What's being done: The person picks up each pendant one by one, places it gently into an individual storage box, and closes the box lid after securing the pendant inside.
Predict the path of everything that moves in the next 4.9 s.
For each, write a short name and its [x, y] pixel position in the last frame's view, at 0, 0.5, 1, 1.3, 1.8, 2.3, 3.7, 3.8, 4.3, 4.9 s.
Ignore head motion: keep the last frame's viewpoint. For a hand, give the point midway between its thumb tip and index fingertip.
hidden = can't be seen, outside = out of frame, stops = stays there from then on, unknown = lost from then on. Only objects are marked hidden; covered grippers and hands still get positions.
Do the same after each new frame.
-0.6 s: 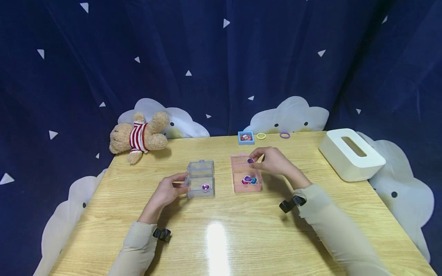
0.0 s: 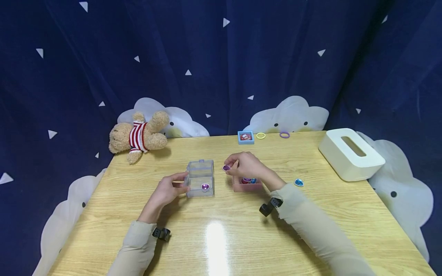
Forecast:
purple gem pendant: [227, 168] [213, 172] [204, 178] [202, 181] [203, 182] [195, 186] stops
right hand: [228, 169] [214, 174] [206, 179] [204, 181] [204, 183] [204, 183] [234, 165] [238, 164] [258, 165] [280, 170]

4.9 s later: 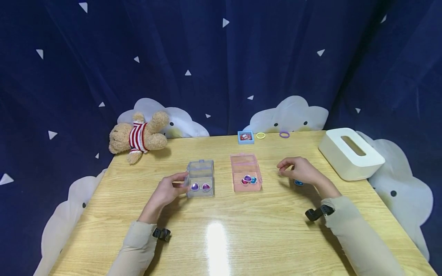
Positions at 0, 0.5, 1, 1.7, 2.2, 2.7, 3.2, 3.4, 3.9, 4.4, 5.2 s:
blue gem pendant: [298, 182] [298, 182] [299, 181] [292, 177] [279, 170] [261, 168] [239, 170] [231, 170] [213, 173] [205, 178] [203, 181]
right hand: [280, 170] [294, 177] [298, 182] [292, 177] [280, 171] [262, 170] [241, 171] [232, 171] [215, 174] [206, 179] [204, 183]

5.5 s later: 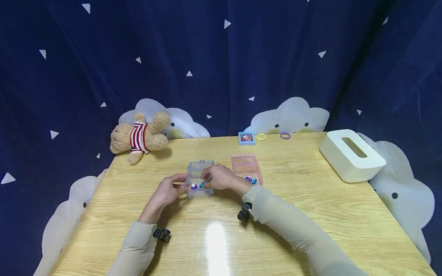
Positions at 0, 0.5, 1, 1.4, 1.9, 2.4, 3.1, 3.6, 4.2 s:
right hand: [204, 183] [205, 181] [209, 173] [213, 168] [213, 168] [212, 168] [215, 161] [215, 158] [212, 167]

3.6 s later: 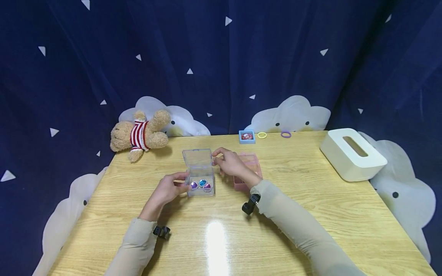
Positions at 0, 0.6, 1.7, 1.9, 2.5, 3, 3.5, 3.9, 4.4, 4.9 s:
left hand: [191, 180] [191, 182] [190, 178] [191, 177] [189, 175] [199, 168] [225, 171] [236, 175] stops
right hand: [215, 157] [212, 166] [213, 170] [213, 170] [218, 164] [239, 154] [253, 153] [259, 156] stops

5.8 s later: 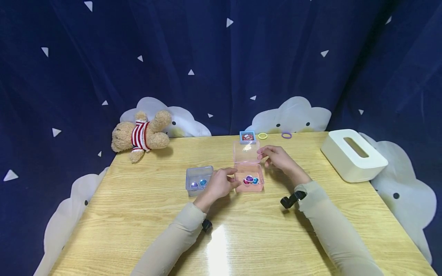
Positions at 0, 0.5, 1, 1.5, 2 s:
right hand: [262, 152] [262, 154] [262, 160] [261, 164] [262, 165]

